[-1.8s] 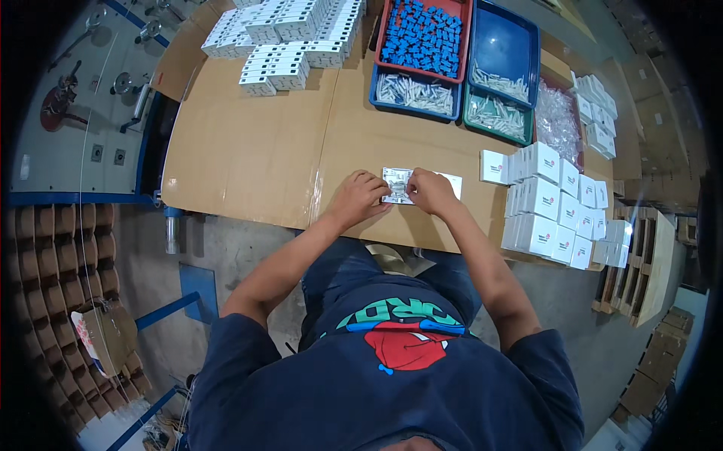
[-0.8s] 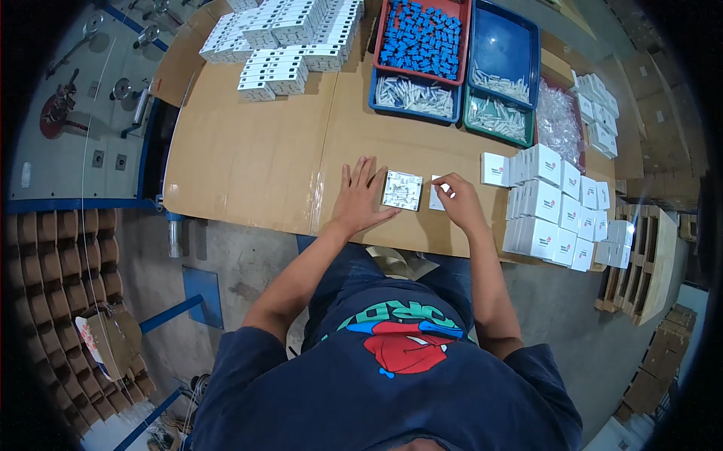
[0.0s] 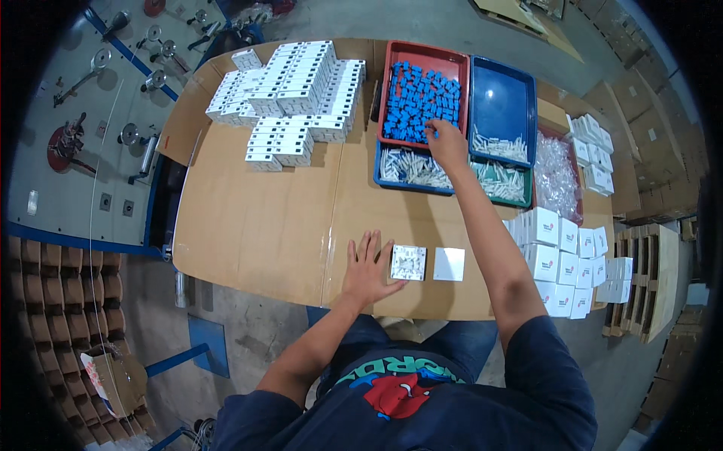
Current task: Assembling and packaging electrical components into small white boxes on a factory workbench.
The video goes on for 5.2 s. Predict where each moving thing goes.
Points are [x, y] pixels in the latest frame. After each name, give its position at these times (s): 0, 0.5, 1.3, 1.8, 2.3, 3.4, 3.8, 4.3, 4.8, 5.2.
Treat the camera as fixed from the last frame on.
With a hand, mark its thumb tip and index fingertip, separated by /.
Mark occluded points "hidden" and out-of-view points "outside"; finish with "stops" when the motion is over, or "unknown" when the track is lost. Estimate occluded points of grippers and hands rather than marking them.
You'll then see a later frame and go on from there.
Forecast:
small blue connector: hidden hidden [426, 190] [426, 222] [404, 251] [400, 247] stops
right hand: [427, 131]/[427, 125] [422, 113]/[412, 106] [431, 202]/[424, 175] [428, 234]/[425, 213] [403, 259]/[406, 244] [401, 256]/[401, 243] [401, 256]/[401, 243] [402, 256]/[405, 250] [398, 265]/[401, 247] [413, 266]/[420, 247]

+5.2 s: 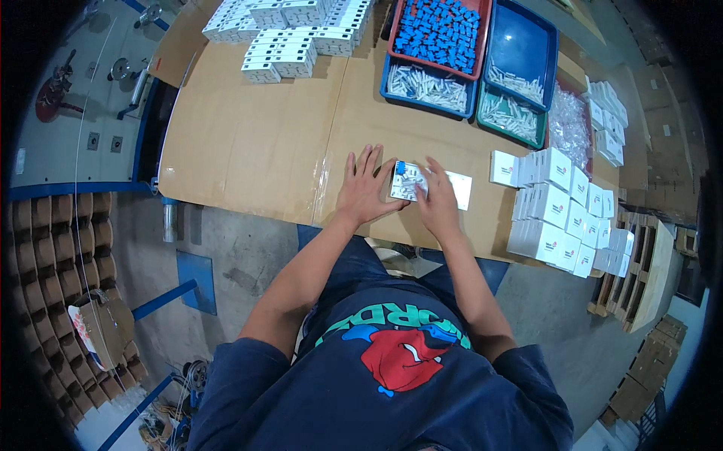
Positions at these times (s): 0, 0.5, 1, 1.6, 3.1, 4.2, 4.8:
white square plastic box base: [410, 182] [407, 180] [419, 194] stops
white square lid with logo: [456, 191] [452, 186] [483, 202] [467, 200] [424, 205] [419, 198] [414, 198]
left hand: [406, 202]/[394, 157] [399, 201]/[393, 157] [394, 186]/[409, 159] [395, 176]/[419, 165] [401, 182]/[431, 184] [407, 197]/[415, 193] [403, 198]/[417, 196]
right hand: [416, 189]/[424, 170] [453, 192]/[467, 190] [495, 195]/[476, 176] [469, 200]/[466, 172] [410, 231]/[423, 174] [423, 217]/[419, 217] [415, 220]/[418, 212]

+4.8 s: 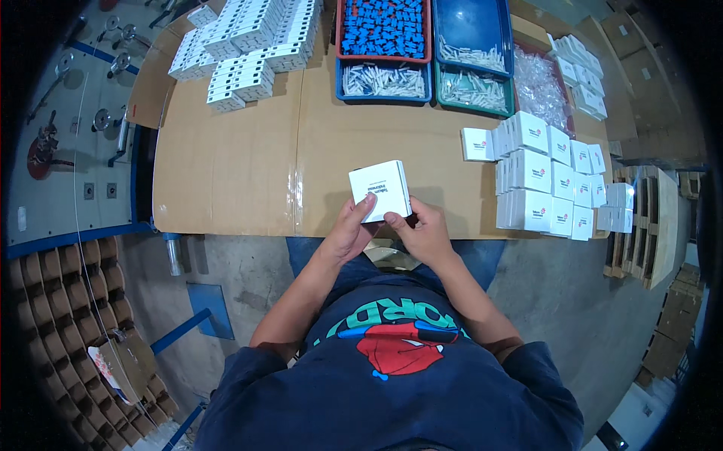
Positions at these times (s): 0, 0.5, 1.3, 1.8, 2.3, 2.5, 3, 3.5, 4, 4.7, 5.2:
white square plastic box base: [383, 189] [381, 190] [390, 192] [381, 193] [383, 194] [384, 194] [387, 193] [391, 193] [384, 197] [379, 195] [378, 210]
white square lid with logo: [377, 192] [375, 192] [392, 192] [406, 186] [390, 194] [390, 194] [389, 193] [391, 197] [379, 201] [371, 200] [378, 217]
left hand: [370, 194]/[387, 189] [370, 194]/[386, 187] [361, 170]/[399, 170] [354, 170]/[394, 168] [362, 171]/[397, 174] [363, 172]/[397, 175] [365, 177]/[394, 178] [382, 203]/[386, 187] [366, 202]/[381, 191] [359, 203]/[376, 189] [378, 216]/[383, 202]
right hand: [385, 213]/[390, 205] [391, 208]/[389, 202] [393, 226]/[386, 167] [404, 217]/[398, 167] [391, 227]/[381, 178] [391, 228]/[380, 180] [389, 225]/[379, 182] [388, 223]/[393, 213] [382, 223]/[394, 219] [384, 221]/[400, 228] [386, 225]/[401, 225]

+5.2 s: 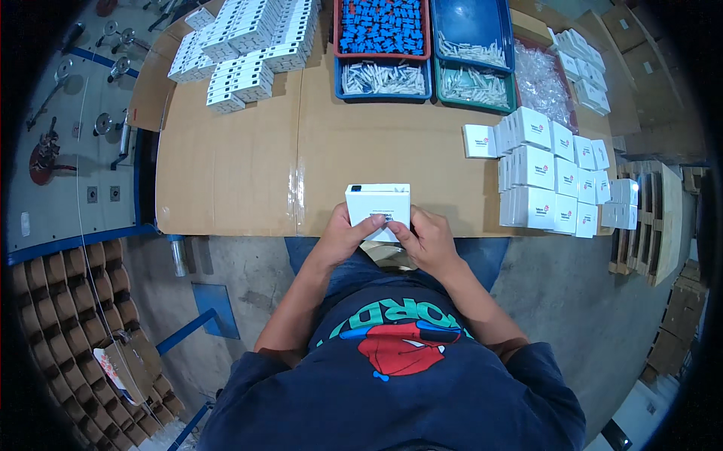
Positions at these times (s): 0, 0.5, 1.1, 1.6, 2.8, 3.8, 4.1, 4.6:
white square plastic box base: [378, 210] [378, 201] [396, 201] [390, 195] [395, 200] [395, 198] [387, 192] [389, 190]
white square lid with logo: [378, 216] [378, 204] [402, 202] [400, 197] [400, 200] [394, 202] [386, 193] [392, 186]
left hand: [378, 216]/[384, 201] [383, 198]/[385, 173] [371, 174]/[406, 164] [367, 170]/[404, 163] [377, 176]/[406, 167] [385, 211]/[393, 198] [377, 195]/[385, 183] [349, 173]/[399, 168]
right hand: [387, 225]/[401, 224] [390, 222]/[416, 171] [401, 235]/[408, 172] [396, 234]/[407, 166] [398, 239]/[406, 168] [403, 227]/[398, 226] [410, 221]/[423, 189] [385, 228]/[392, 169]

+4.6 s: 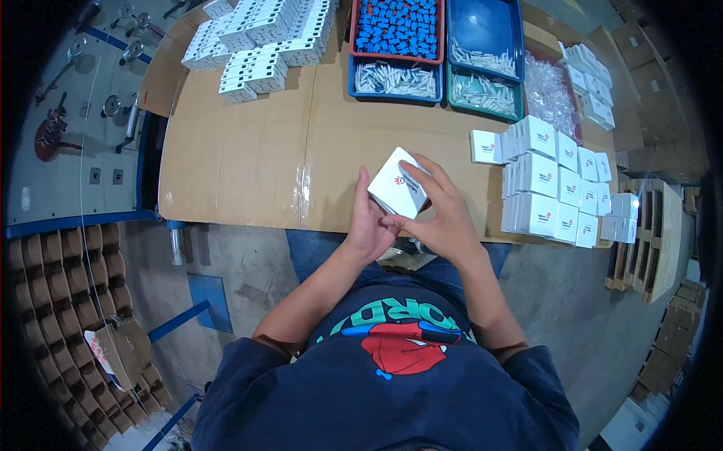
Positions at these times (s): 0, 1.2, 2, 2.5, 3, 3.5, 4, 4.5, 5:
white square plastic box base: [396, 186] [388, 184] [390, 191] [408, 199] [405, 199] [407, 198] [407, 196] [403, 195] [421, 234]
white square lid with logo: [400, 183] [396, 182] [394, 189] [410, 198] [412, 193] [407, 196] [407, 195] [412, 196] [422, 235]
left hand: [359, 167]/[407, 167] [358, 166]/[394, 147] [345, 151]/[400, 156] [368, 157]/[425, 172] [364, 158]/[428, 172] [363, 157]/[422, 170] [364, 157]/[422, 171] [397, 176]/[418, 177] [419, 236]/[428, 222]
right hand: [391, 223]/[401, 165] [390, 215]/[398, 168] [394, 233]/[383, 188] [411, 237]/[397, 186] [408, 229]/[398, 176] [405, 237]/[389, 184] [406, 238]/[388, 183] [407, 234]/[403, 175] [413, 221]/[412, 209]

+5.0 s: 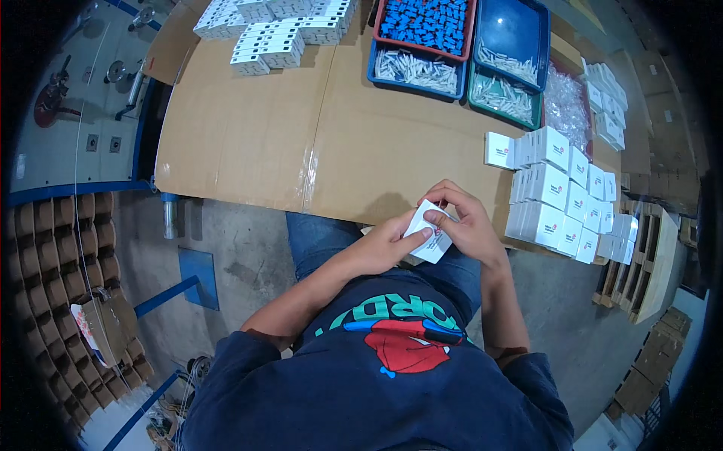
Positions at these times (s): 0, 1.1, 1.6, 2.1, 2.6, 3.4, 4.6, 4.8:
white square plastic box base: [430, 231] [419, 197] [422, 206] [426, 212] [430, 208] [429, 209] [409, 201] [413, 198]
white square lid with logo: [432, 232] [420, 207] [422, 216] [426, 223] [429, 219] [428, 219] [410, 210] [413, 208]
left hand: [429, 233]/[437, 219] [417, 214]/[414, 187] [413, 222]/[420, 199] [417, 228]/[423, 204] [415, 224]/[421, 197] [412, 219]/[421, 198] [415, 220]/[412, 190] [409, 211]/[403, 182]
right hand: [424, 218]/[424, 205] [431, 210]/[435, 193] [433, 220]/[436, 187] [432, 228]/[438, 202] [436, 225]/[441, 195] [433, 225]/[437, 197] [425, 214]/[430, 181] [427, 216]/[433, 181]

